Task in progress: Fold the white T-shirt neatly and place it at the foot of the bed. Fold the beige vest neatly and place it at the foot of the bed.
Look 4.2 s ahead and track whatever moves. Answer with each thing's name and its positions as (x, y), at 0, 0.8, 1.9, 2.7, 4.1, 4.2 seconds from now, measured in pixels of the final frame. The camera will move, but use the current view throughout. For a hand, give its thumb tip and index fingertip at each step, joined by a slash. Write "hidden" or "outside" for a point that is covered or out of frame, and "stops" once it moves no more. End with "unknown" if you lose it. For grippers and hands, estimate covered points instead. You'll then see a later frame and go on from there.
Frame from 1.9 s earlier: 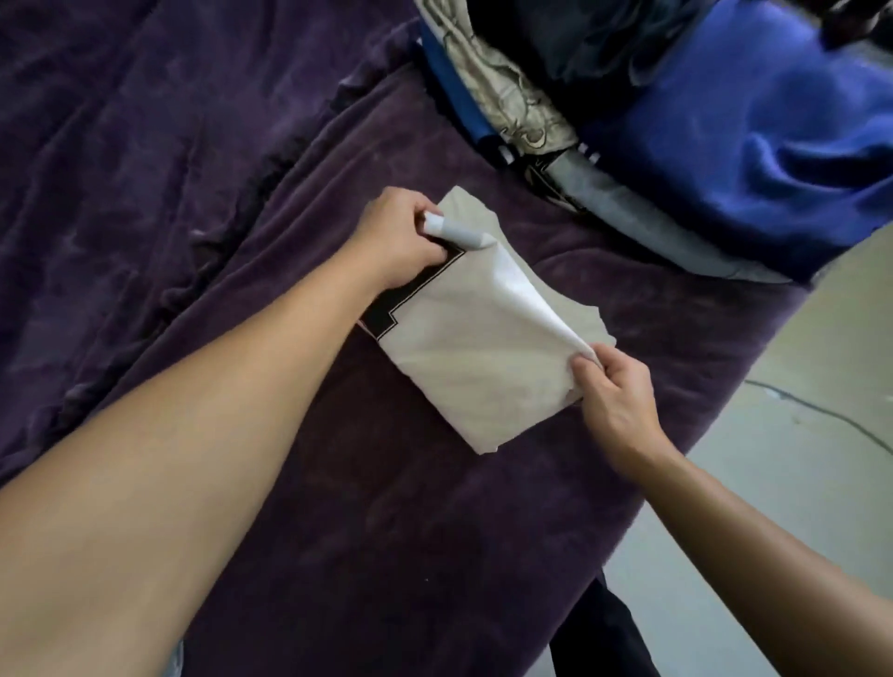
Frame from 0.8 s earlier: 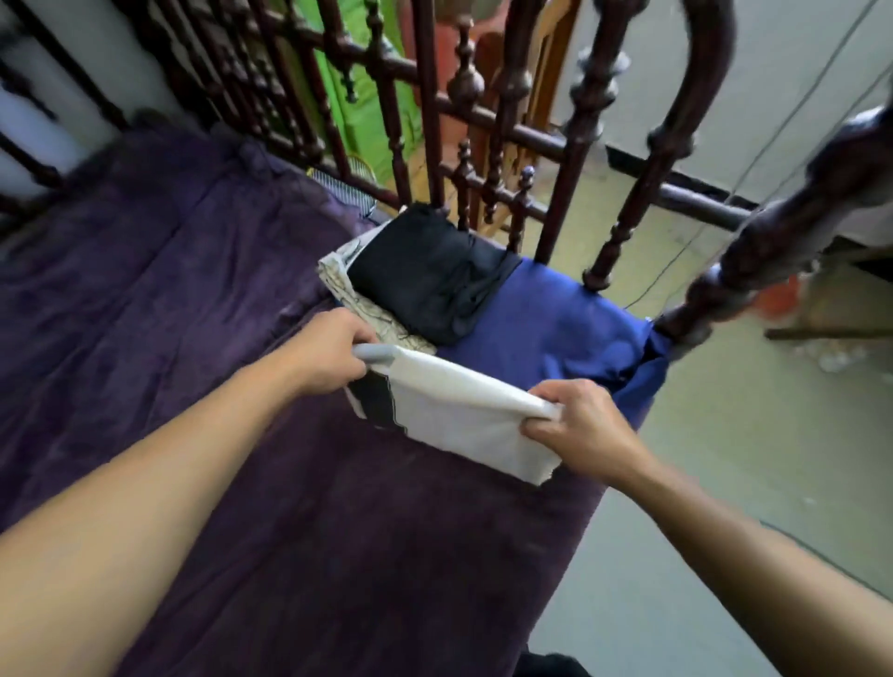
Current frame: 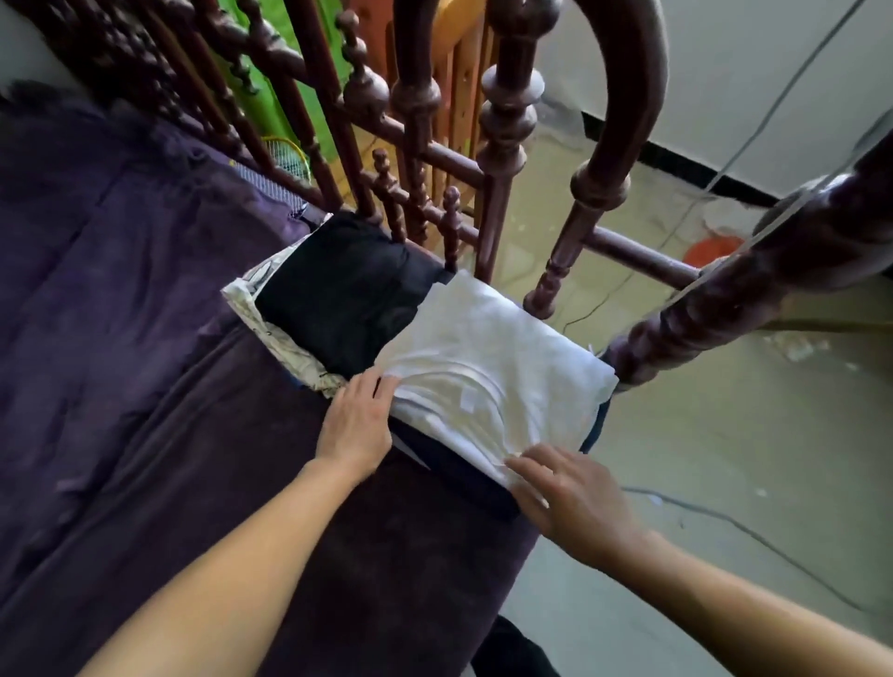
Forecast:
left hand: (371, 419)/(397, 382) outside unknown
right hand: (516, 484)/(511, 464) outside outside outside unknown

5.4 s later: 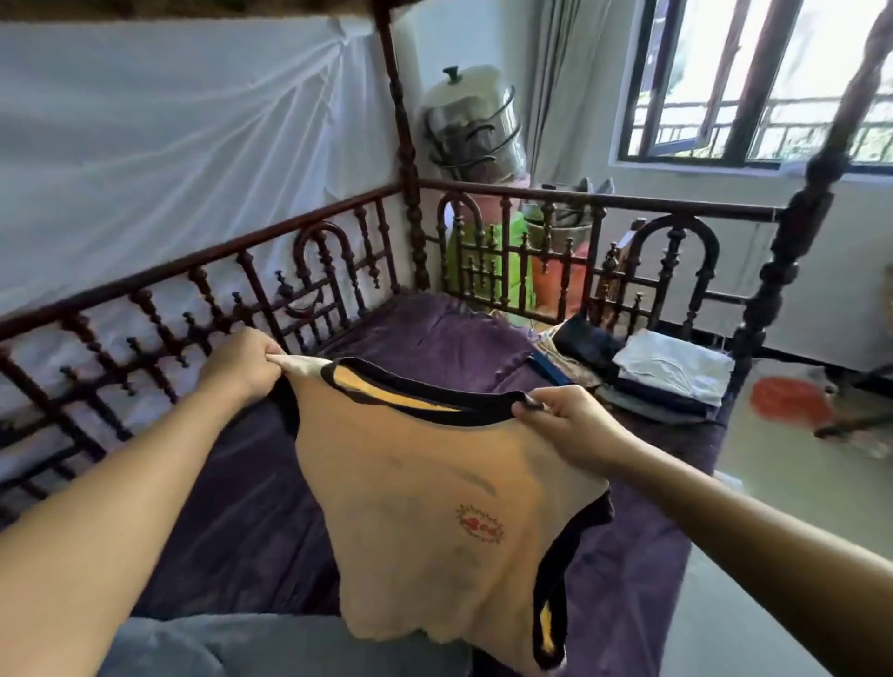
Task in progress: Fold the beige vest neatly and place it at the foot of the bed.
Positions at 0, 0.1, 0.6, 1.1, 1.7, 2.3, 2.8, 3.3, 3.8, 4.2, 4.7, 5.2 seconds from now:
beige vest with dark trim: (440, 510) (475, 492) (566, 410) (558, 439) (565, 456) (530, 425) (505, 451) (511, 415) (488, 452) (487, 460) (486, 464) (480, 469)
left hand: (267, 365)/(288, 370) (332, 366)/(353, 368) (517, 350)/(520, 351) (539, 481)/(539, 487) (572, 637)/(571, 619) (437, 506)/(437, 502) (513, 469)/(515, 466) (487, 442)/(478, 434) (482, 531)/(471, 528) (478, 563)/(469, 560) (484, 562)/(473, 559) (479, 573)/(465, 569)
right hand: (510, 404)/(542, 429) (548, 406)/(574, 426) (632, 388)/(643, 401) (638, 431)/(654, 445) (659, 439)/(666, 436) (562, 373)/(563, 375) (560, 399)/(573, 400) (552, 388)/(553, 384) (525, 447)/(521, 442) (518, 429)/(523, 423) (497, 471)/(492, 448) (477, 480)/(480, 467)

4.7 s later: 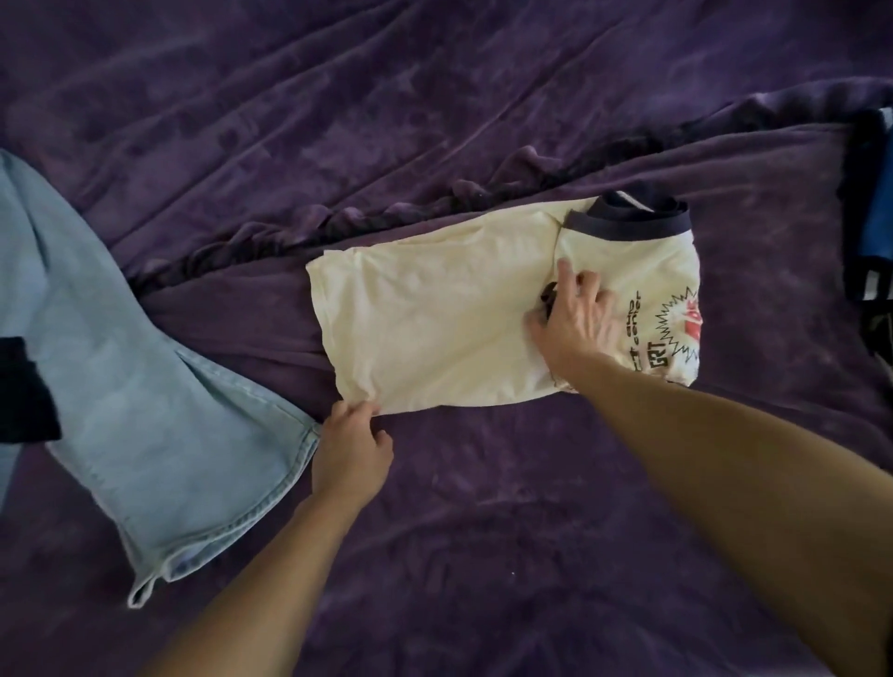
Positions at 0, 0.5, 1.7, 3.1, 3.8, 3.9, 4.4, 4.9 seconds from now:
beige vest with dark trim: (502, 307) (480, 309) (380, 330) outside outside outside outside outside
left hand: (378, 428)/(377, 404) (354, 440)/(350, 411) (291, 373)/(289, 346) outside outside outside outside outside
right hand: (534, 312)/(567, 268) (469, 313)/(510, 285) (411, 315)/(402, 271) outside outside outside outside outside

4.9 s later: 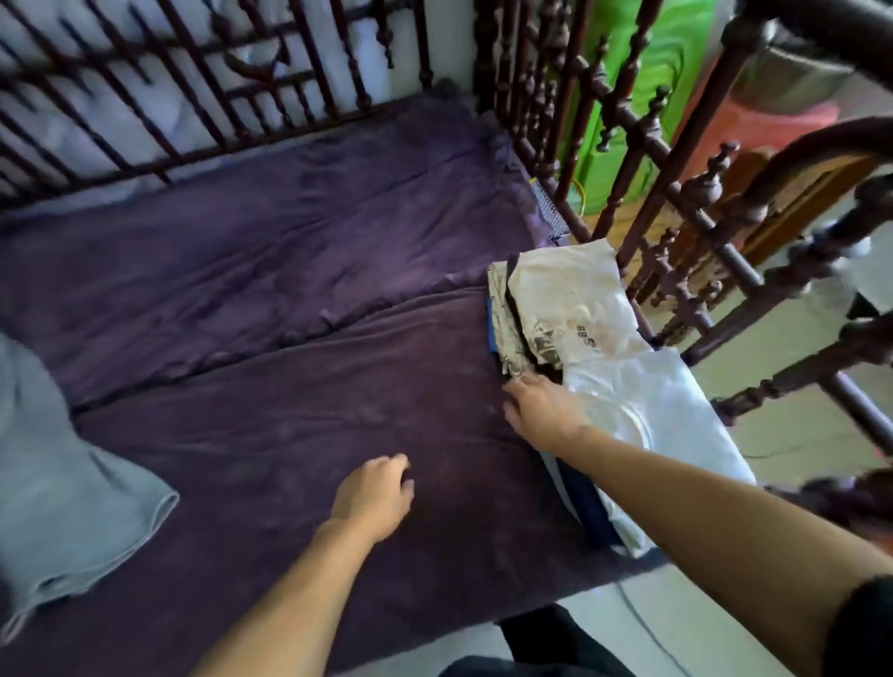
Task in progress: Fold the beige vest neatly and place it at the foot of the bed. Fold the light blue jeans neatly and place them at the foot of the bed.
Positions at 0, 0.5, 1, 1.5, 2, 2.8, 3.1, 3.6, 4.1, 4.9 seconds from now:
light blue jeans: (63, 496) (63, 496) (63, 496) (63, 496) (63, 496) (29, 376) (5, 404) outside outside outside
left hand: (412, 474)/(409, 462) outside outside outside outside outside outside outside outside unknown
right hand: (506, 401)/(509, 389) (261, 580)/(273, 550) (21, 591)/(43, 567) outside outside outside outside outside outside unknown

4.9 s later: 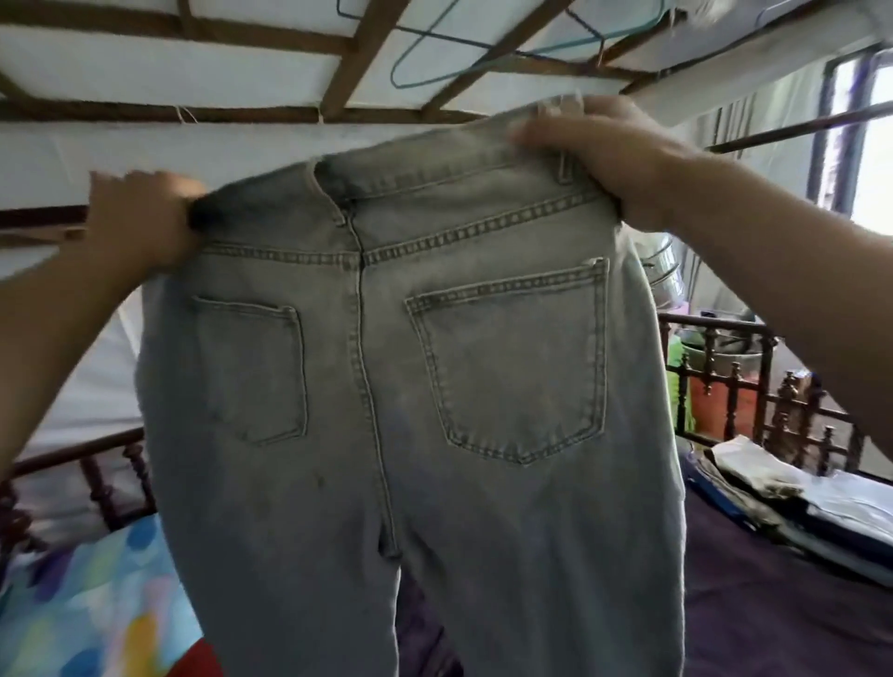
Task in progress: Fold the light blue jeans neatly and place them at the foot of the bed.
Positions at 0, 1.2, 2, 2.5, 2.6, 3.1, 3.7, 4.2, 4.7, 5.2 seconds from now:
light blue jeans: (405, 433) (692, 673) outside outside outside (620, 642) (643, 633) (662, 660) (668, 667) (668, 667)
left hand: (209, 214)/(188, 228) (661, 459)/(666, 460) (607, 631)/(596, 628) outside/(439, 663) outside/(443, 670) outside outside outside outside outside
right hand: (506, 142)/(516, 142) (839, 559)/(861, 565) (727, 597)/(713, 590) outside/(601, 675) outside outside outside outside outside (878, 653)/(833, 633)

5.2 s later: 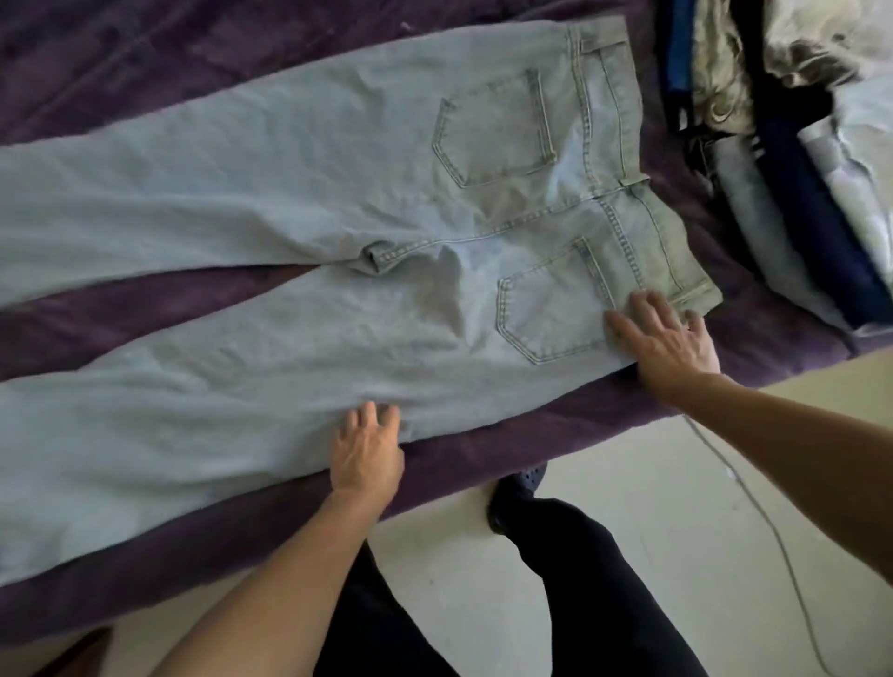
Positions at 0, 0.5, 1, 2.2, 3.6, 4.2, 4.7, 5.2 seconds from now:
light blue jeans: (349, 272) (363, 287) (349, 195) (296, 200) (354, 163) (395, 182) (366, 156) (314, 202)
left hand: (388, 453)/(389, 420) (325, 452)/(347, 433) (189, 76)/(203, 64) (44, 347)/(66, 333) (116, 120)/(96, 106) (388, 236)/(404, 190) (263, 202)/(269, 182) (234, 280)/(217, 249)
right hand: (641, 352)/(616, 310) (680, 346)/(651, 339) (620, 21)/(630, 26) (286, 292)/(286, 253) (329, 177)/(358, 164) (623, 111)/(649, 144) outside (282, 206)/(307, 180)

